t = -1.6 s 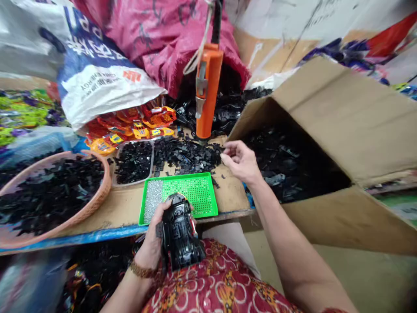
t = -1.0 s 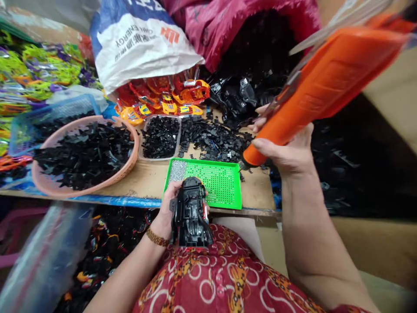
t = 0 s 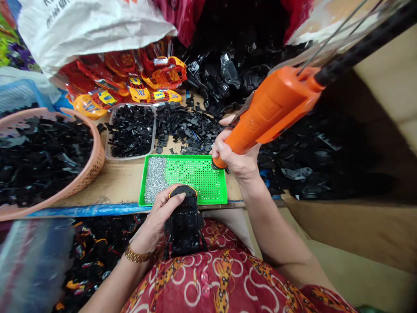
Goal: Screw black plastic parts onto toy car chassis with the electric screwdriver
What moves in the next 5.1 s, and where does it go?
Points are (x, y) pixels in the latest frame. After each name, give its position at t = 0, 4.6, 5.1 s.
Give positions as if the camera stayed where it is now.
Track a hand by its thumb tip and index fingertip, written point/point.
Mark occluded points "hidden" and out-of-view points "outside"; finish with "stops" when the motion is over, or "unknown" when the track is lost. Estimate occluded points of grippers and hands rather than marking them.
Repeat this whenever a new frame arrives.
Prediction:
orange electric screwdriver: (267, 113) (235, 148) (243, 147)
right hand: (212, 144)/(225, 123) (190, 173)/(198, 159) unknown

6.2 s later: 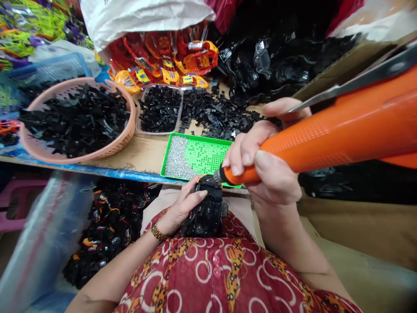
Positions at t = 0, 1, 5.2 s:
orange electric screwdriver: (339, 135) (335, 147) (301, 13)
left hand: (205, 190)/(206, 178) (207, 193)/(210, 185) (202, 179)/(206, 181)
right hand: (252, 152)/(273, 111) (241, 172)/(255, 135) (251, 159)/(250, 158)

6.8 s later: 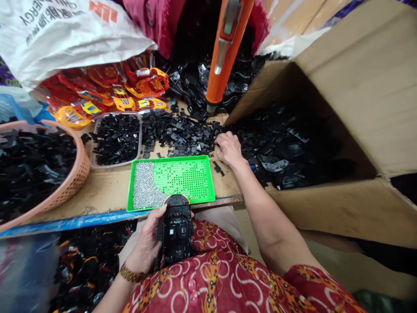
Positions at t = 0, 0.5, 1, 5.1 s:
small black plastic part: hidden (232, 154) (224, 156) (194, 218)
right hand: (218, 149)/(213, 148) (228, 153)/(223, 152) (221, 157)/(221, 159) (203, 222)/(197, 229)

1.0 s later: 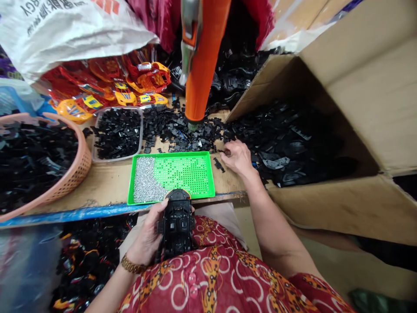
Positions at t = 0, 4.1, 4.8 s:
black toy car chassis: (178, 223) hidden (181, 239)
small black plastic part: (225, 152) (193, 212) (192, 212)
right hand: (222, 153)/(222, 156) (203, 216)/(197, 222) (201, 215)/(195, 219)

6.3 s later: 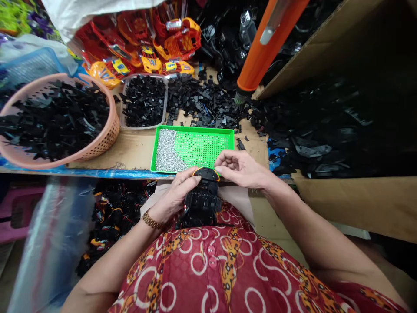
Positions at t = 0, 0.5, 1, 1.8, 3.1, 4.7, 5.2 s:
black toy car chassis: (202, 199) (199, 197) (196, 201) (188, 195) (189, 194) (192, 200) (194, 199)
orange electric screwdriver: (270, 39) (270, 39) outside (317, 10) (266, 81) hidden (270, 123)
left hand: (204, 177)/(210, 178) (209, 183)/(210, 182) (202, 183)/(206, 184) (194, 179)/(197, 178) (194, 177)/(198, 176) (197, 183)/(194, 180) (198, 183)/(195, 181)
right hand: (212, 175)/(217, 172) (226, 159)/(232, 158) (231, 45)/outside (233, 69)/(246, 55) (225, 99)/(235, 89) unknown

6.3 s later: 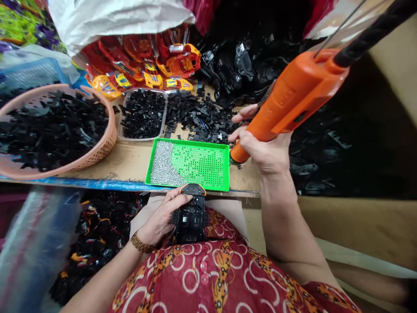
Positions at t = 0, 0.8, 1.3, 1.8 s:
orange electric screwdriver: (290, 100) (267, 114) (263, 113) (260, 117)
right hand: (231, 131)/(240, 118) (226, 128)/(232, 118) (224, 128)/(232, 117) (221, 132)/(232, 119)

